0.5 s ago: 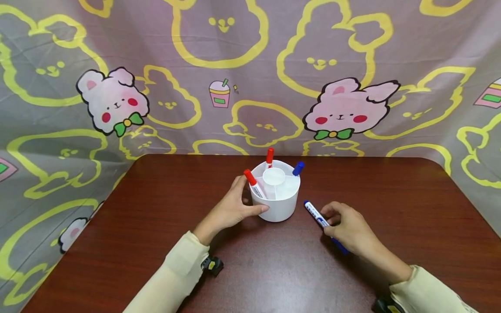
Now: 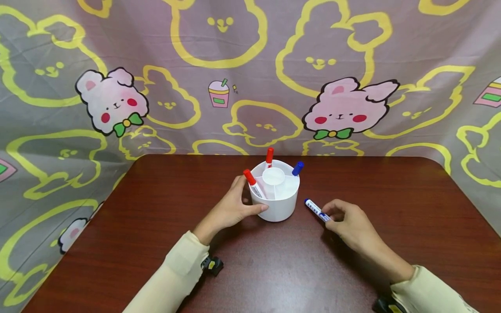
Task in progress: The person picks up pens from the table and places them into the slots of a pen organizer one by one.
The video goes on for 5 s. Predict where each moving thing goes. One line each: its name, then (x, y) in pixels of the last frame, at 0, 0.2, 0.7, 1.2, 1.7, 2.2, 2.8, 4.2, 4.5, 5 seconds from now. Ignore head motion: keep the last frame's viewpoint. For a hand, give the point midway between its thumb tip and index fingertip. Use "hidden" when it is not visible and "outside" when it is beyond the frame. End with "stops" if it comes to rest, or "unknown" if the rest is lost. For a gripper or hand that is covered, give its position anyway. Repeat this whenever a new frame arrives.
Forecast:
white marker with blue cap: (326, 220) (327, 217) (331, 206) (336, 197) (337, 193) (328, 192) (319, 187) (298, 177) (296, 179) (293, 182)
right hand: (324, 221) (327, 219) (335, 206) (340, 195) (336, 194) (331, 193) (324, 184) (299, 173) (297, 175) (293, 179)

